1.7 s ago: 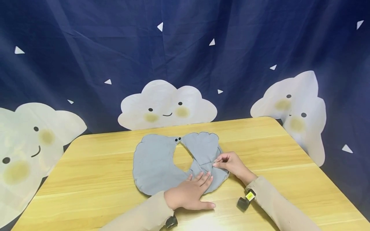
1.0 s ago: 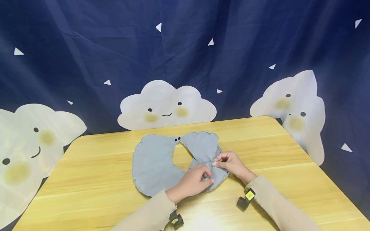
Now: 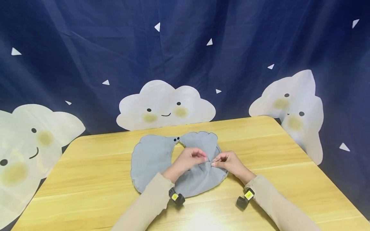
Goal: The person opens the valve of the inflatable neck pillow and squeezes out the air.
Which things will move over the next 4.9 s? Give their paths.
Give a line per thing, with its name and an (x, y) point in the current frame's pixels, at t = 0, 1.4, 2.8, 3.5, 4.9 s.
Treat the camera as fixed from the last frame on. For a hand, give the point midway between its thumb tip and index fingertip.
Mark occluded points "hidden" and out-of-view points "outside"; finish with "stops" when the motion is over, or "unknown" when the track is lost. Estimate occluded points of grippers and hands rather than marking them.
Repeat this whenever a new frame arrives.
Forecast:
left hand: (207, 160) (210, 141) (213, 147) (214, 147) (157, 145)

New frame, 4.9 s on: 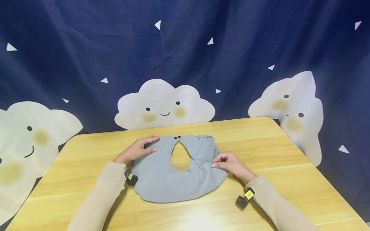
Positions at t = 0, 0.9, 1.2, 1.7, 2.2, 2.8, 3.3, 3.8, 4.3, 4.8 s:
left hand: (156, 144) (160, 151) (159, 151) (161, 155) (167, 168) (173, 177) unknown
right hand: (212, 165) (212, 165) (212, 165) (212, 166) (212, 166) (212, 165) (212, 165) (212, 165) (212, 165) (218, 159)

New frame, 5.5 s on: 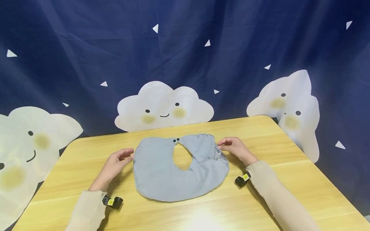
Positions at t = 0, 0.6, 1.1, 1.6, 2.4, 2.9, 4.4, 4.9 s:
right hand: (218, 147) (215, 149) (215, 149) (214, 151) (219, 148) (223, 146) (228, 148) (226, 143)

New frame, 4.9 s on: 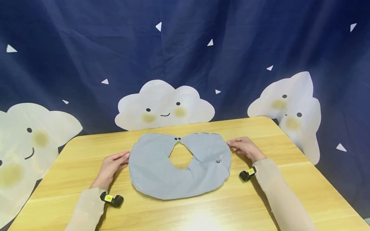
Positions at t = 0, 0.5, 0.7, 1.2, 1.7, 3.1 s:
left hand: (128, 154) (130, 150) (131, 149) (131, 151) (129, 152) (133, 184)
right hand: (226, 144) (221, 138) (219, 138) (222, 139) stops

